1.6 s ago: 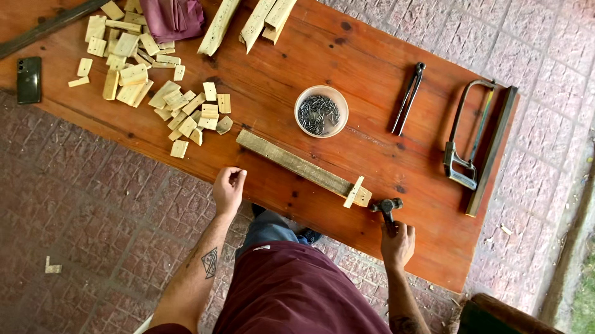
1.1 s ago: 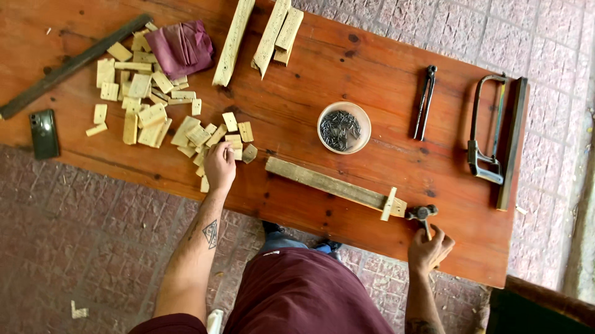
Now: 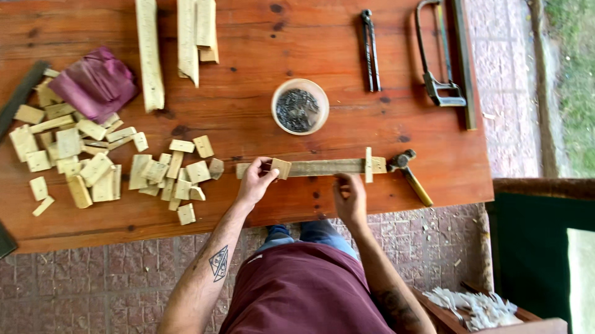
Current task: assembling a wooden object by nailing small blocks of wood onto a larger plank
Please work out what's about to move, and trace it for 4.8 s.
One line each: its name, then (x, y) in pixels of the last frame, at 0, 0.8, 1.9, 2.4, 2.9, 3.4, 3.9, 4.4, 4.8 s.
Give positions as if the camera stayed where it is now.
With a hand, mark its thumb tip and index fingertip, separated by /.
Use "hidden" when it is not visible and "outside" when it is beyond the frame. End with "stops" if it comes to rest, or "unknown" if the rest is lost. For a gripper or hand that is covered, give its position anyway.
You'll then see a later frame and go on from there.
small rectangular wooden block with holes: (280, 168) (349, 171) (355, 169) stops
left hand: (278, 171)/(274, 161) (346, 173)/(338, 167) (353, 173)/(346, 167) (350, 178)/(348, 168) (349, 176)/(348, 167) (296, 122)/(300, 118) (302, 119)/(302, 119) (330, 132)/(330, 131) (344, 162)/(348, 158)
right hand: (336, 184)/(336, 175) (357, 179)/(361, 164) (363, 179)/(364, 160) (360, 180)/(360, 160) (359, 179)/(360, 160) (396, 174)/(402, 166) (415, 183)/(418, 179) (396, 168)/(397, 163) (370, 175)/(372, 161)

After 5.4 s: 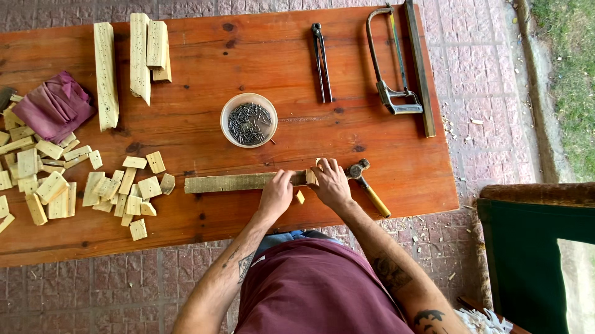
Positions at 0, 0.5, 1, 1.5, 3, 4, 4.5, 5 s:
left hand: (288, 182)/(296, 178) (278, 190)/(280, 187) (265, 182)/(266, 178) (281, 174)/(282, 170) (273, 140)/(273, 140) (312, 175)/(312, 171) (312, 179)/(310, 176) (311, 180)/(310, 177)
right hand: (309, 186)/(312, 170) (306, 192)/(306, 182) (291, 204)/(286, 198) (309, 184)/(309, 167) (327, 176)/(331, 164) (314, 188)/(315, 170) stops

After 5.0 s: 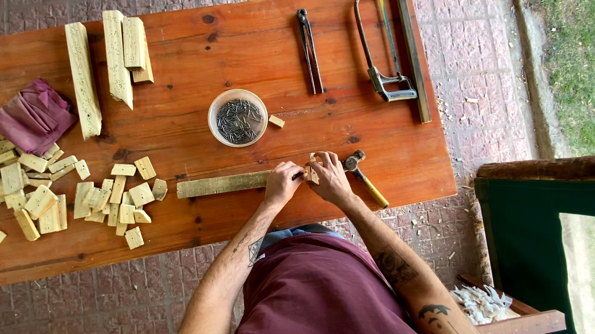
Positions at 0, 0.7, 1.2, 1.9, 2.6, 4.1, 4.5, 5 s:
ball-peen hammer with yellow handle: (363, 177) (363, 177) (363, 177) (363, 176) (331, 186) (328, 183) (322, 183) (329, 180)
right hand: (309, 183)/(308, 165) (308, 184)/(308, 165) (331, 171)/(333, 153) (362, 186)/(371, 180) (330, 193)/(336, 199) (327, 190)/(335, 197) (322, 191)/(331, 199) (329, 184)/(335, 193)

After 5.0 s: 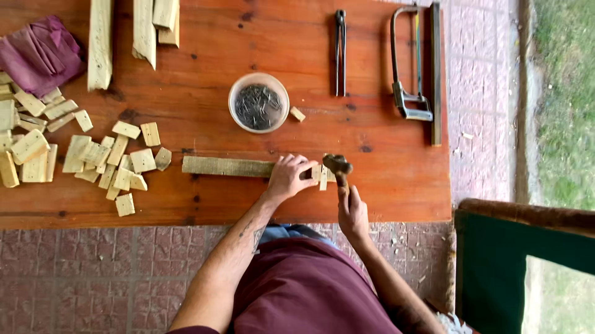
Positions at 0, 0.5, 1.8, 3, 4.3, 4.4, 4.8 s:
ball-peen hammer with yellow handle: (342, 184) (348, 183) (364, 190) (333, 199) (372, 195) (373, 194) (375, 187)
small rectangular wooden block with holes: (316, 173) (316, 172) (317, 171) (316, 170) (317, 170) (316, 169) (299, 166)
left hand: (317, 181)/(316, 160) (315, 182)/(315, 163) (317, 174)/(319, 163) (310, 181)/(314, 161) (317, 181)/(318, 163) (318, 179)/(316, 161) (294, 161)/(300, 164)
right hand: (342, 187)/(345, 198) (345, 191)/(348, 199) (361, 198)/(365, 203) (342, 199)/(342, 191) (372, 201)/(381, 195) (371, 200)/(382, 194) (373, 189)/(380, 184)

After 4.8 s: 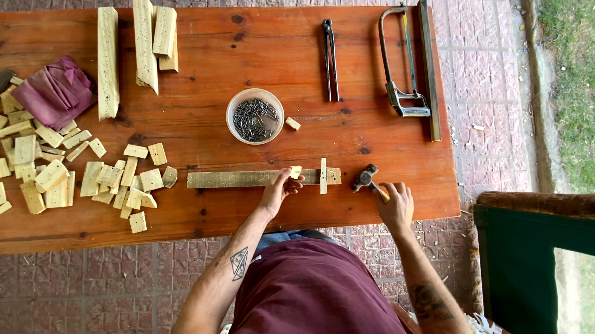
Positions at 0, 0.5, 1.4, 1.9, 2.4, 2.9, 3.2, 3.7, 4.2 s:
small rectangular wooden block with holes: (296, 173) (288, 177) (164, 187) hidden hidden hidden hidden hidden hidden
small angled wooden block: (148, 200) (148, 200) (148, 200) (148, 200) (148, 200) (148, 200) (148, 200) (154, 196) (157, 182)
left hand: (290, 168)/(297, 171) (287, 179)/(291, 173) (151, 176)/(173, 182) (24, 168)/outside (135, 151)/(122, 138) (142, 187)/(139, 183) (147, 198)/(145, 193) (157, 203)/(151, 191) (150, 187)/(161, 180)
right hand: (373, 189)/(380, 184) (290, 181)/(292, 177) (237, 182)/(238, 192) (201, 193)/(203, 201) (207, 191)/(208, 200) (211, 190)/(211, 198) (208, 190)/(208, 198) (211, 172)/(215, 174) (214, 157)/(218, 150)

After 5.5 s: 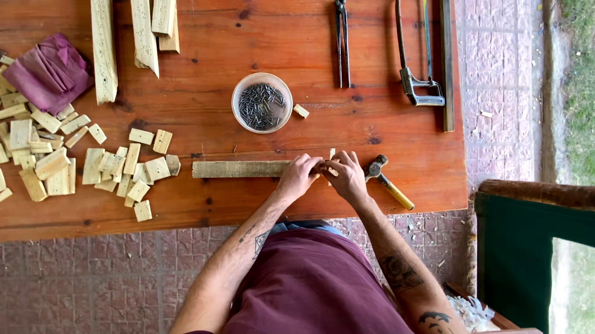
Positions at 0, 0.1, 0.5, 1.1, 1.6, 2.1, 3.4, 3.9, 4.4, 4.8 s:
ball-peen hammer with yellow handle: (387, 182) (387, 182) (387, 182) (387, 182) (387, 182) (387, 182) (385, 181) (382, 177) (345, 183) (349, 176)
right hand: (323, 171)/(324, 164) (324, 172)/(325, 162) (324, 173)/(326, 161) (325, 174)/(327, 163) (325, 172)/(326, 162) (325, 175)/(328, 162) (382, 179)/(394, 170) (378, 182)/(382, 192) (343, 190)/(351, 197) (349, 184)/(355, 192)

